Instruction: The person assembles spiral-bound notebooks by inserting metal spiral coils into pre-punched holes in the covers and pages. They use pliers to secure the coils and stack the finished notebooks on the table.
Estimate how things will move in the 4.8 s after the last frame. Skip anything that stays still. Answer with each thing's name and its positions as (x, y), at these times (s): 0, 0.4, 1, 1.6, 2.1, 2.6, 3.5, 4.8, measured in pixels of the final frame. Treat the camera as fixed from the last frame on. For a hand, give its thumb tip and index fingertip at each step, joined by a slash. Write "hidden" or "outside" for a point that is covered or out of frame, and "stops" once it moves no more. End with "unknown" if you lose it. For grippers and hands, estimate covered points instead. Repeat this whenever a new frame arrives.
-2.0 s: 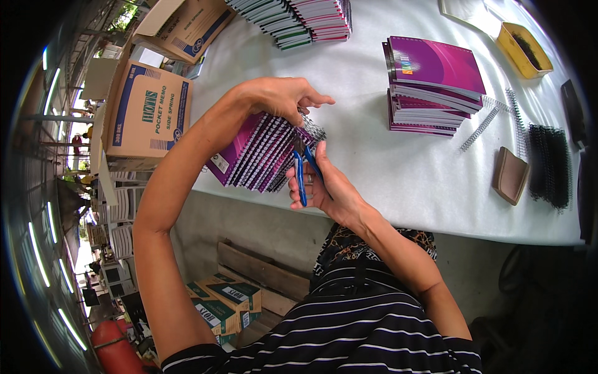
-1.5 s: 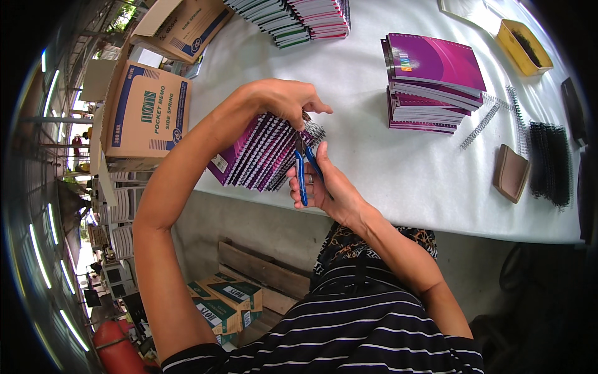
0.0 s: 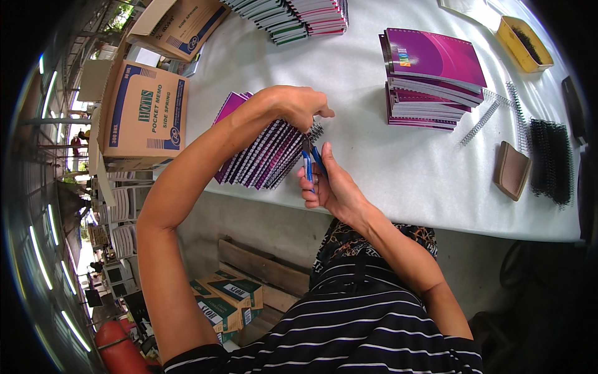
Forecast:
blue-handled cutting pliers: (311, 159) (313, 166) (315, 158) (318, 166) (316, 169) (317, 161) (356, 177) (439, 166)
left hand: (302, 128)/(331, 112) (300, 125)/(326, 113) (306, 127)/(319, 115) (309, 129)/(315, 123) (309, 127)/(316, 119) (307, 126)/(314, 117) (319, 138)/(342, 117) (452, 24)/outside
right hand: (331, 142)/(302, 176) (332, 146)/(301, 180) (330, 141)/(304, 175) (335, 149)/(308, 183) (332, 148)/(305, 182) (327, 141)/(310, 174) (366, 157)/(352, 194) (334, 178)/(323, 156)

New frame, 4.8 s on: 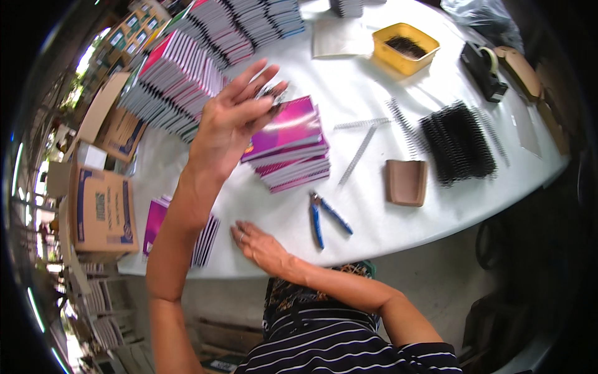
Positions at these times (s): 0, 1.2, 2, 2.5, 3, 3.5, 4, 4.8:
blue-handled cutting pliers: (322, 213) (322, 213) (279, 231) (212, 179) (217, 200) (213, 197) (200, 176) (217, 233)
stack of purple spiral notebooks with barcode on top: (178, 232) (178, 232) (178, 232) (178, 232) (174, 232) (173, 231) (162, 243) (167, 238)
left hand: (268, 100)/(266, 63) (185, 278)/(152, 289) (205, 249)/(164, 256) (212, 240)/(166, 258) (216, 242)/(170, 259) (217, 240)/(169, 254) (218, 234)/(166, 249) (216, 239)/(171, 256)
right hand: (251, 248)/(237, 233) (371, 144)/(380, 142) (303, 231)/(280, 223) (205, 171)/(212, 172) (196, 182)/(201, 191) (195, 184)/(205, 193) (192, 165)/(205, 170) (230, 228)/(212, 221)

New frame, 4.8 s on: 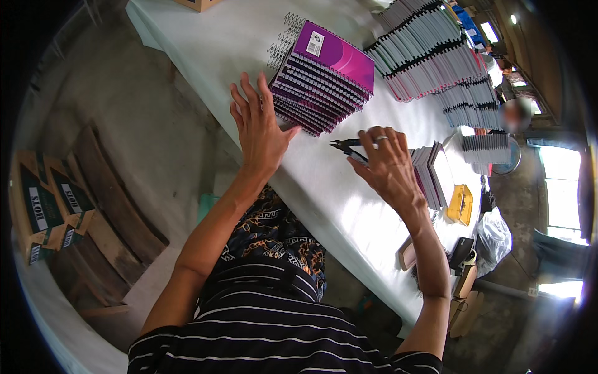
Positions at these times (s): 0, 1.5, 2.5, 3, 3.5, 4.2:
blue-handled cutting pliers: (353, 148) (332, 138) (328, 137) (344, 143) (348, 139) (343, 133)
left hand: (301, 127)/(258, 75) (305, 130)/(264, 82) (314, 127)/(263, 78) (317, 127)/(265, 81) (321, 126)/(270, 78) unknown
right hand: (354, 156)/(358, 136) (347, 144)/(338, 133) (343, 152)/(341, 142) (338, 158)/(348, 137) (364, 147)/(358, 131) (360, 138)/(350, 131)

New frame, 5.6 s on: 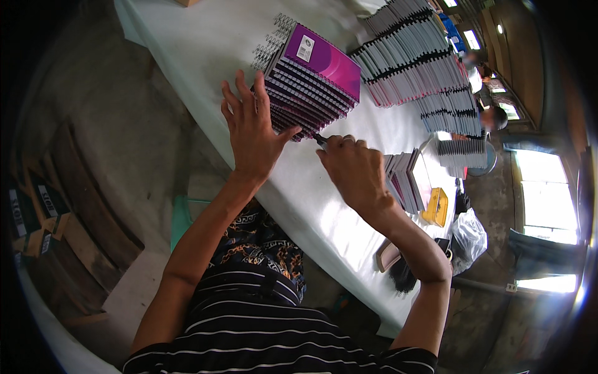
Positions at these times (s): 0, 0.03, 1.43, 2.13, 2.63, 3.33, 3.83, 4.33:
blue-handled cutting pliers: (323, 142) (324, 142) (338, 130) (343, 127) (351, 136) (342, 129) (351, 124) (373, 125)
stack of purple spiral notebooks with barcode on top: (309, 79) (308, 79) (312, 80) (312, 80) (314, 79) (316, 78) (317, 77) (321, 89)
left hand: (310, 131)/(258, 74) (309, 130)/(259, 74) (309, 121)/(273, 61) (315, 119)/(277, 56) (326, 124)/(276, 57) (326, 120)/(281, 54) (318, 114)/(291, 48) (350, 86)/(356, 33)
right hand: (329, 157)/(339, 146) (329, 157)/(341, 145) (357, 138)/(344, 126) (362, 133)/(350, 121) (360, 146)/(360, 127) (353, 144)/(359, 134) (368, 131)/(363, 126) (387, 132)/(383, 116)

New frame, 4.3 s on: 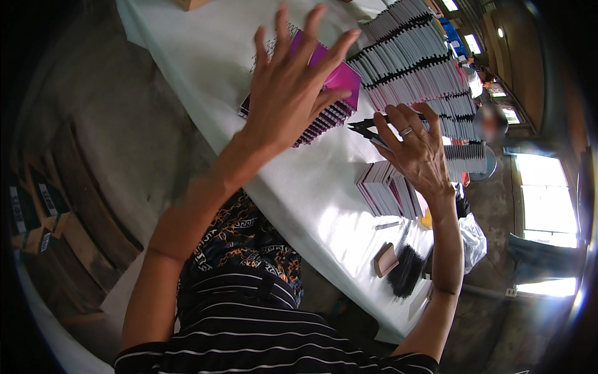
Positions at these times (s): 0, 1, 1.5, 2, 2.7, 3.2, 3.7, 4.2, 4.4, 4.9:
blue-handled cutting pliers: (370, 130) (362, 121) (361, 122) (361, 123) (366, 121) (348, 155) stops
stack of purple spiral notebooks with barcode on top: (318, 93) (314, 92) (316, 93) (314, 92) (312, 94) (306, 88) (296, 86) (298, 109) (296, 107) (303, 106)
left hand: (347, 90)/(352, 37) (342, 84)/(344, 73) (340, 85)/(344, 72) (340, 86)/(342, 73) (336, 86)/(340, 72) (233, 96)/(210, 71) (257, 105)/(240, 97) (302, 74)/(294, 94) (299, 73)/(290, 93) (323, 71)/(302, 84)
right hand: (384, 137)/(381, 121) (383, 128)/(371, 116) (378, 134)/(377, 116) (377, 140)/(379, 136) (378, 140)/(383, 126) (362, 117)/(366, 129) (318, 76)/(298, 72) (311, 145)/(304, 132) (305, 155)/(302, 138) (283, 148)/(307, 110)

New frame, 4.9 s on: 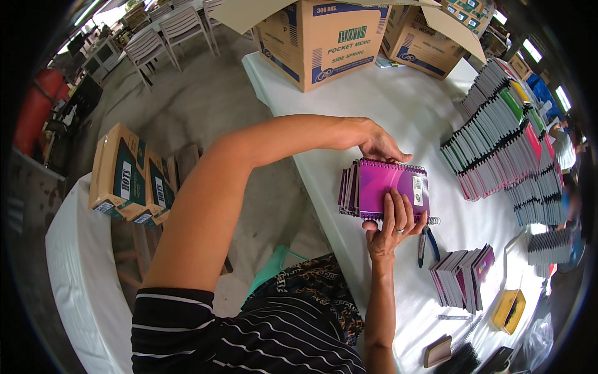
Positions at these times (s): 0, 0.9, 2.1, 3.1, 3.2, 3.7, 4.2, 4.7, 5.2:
blue-handled cutting pliers: (426, 241) (426, 241) (426, 241) (420, 236) (413, 237) (419, 243) (394, 217) (391, 216) (388, 215)
stack of purple spiral notebooks with barcode on top: (385, 192) (386, 181) (383, 176) (381, 185) (379, 185) (375, 182) stops
left hand: (413, 159)/(395, 170) (392, 144)/(390, 150) (404, 146)/(390, 153) (400, 203)/(418, 183) (395, 198)/(408, 182) (407, 192)/(425, 180) (411, 187)/(440, 201) stops
right hand: (362, 224)/(387, 196) (358, 225)/(363, 226) (344, 226)/(363, 203) (414, 250)/(434, 236) (404, 257)/(419, 243) (412, 245)/(409, 242) (419, 212)/(374, 215) (416, 212)/(373, 218) (409, 211)/(374, 220)

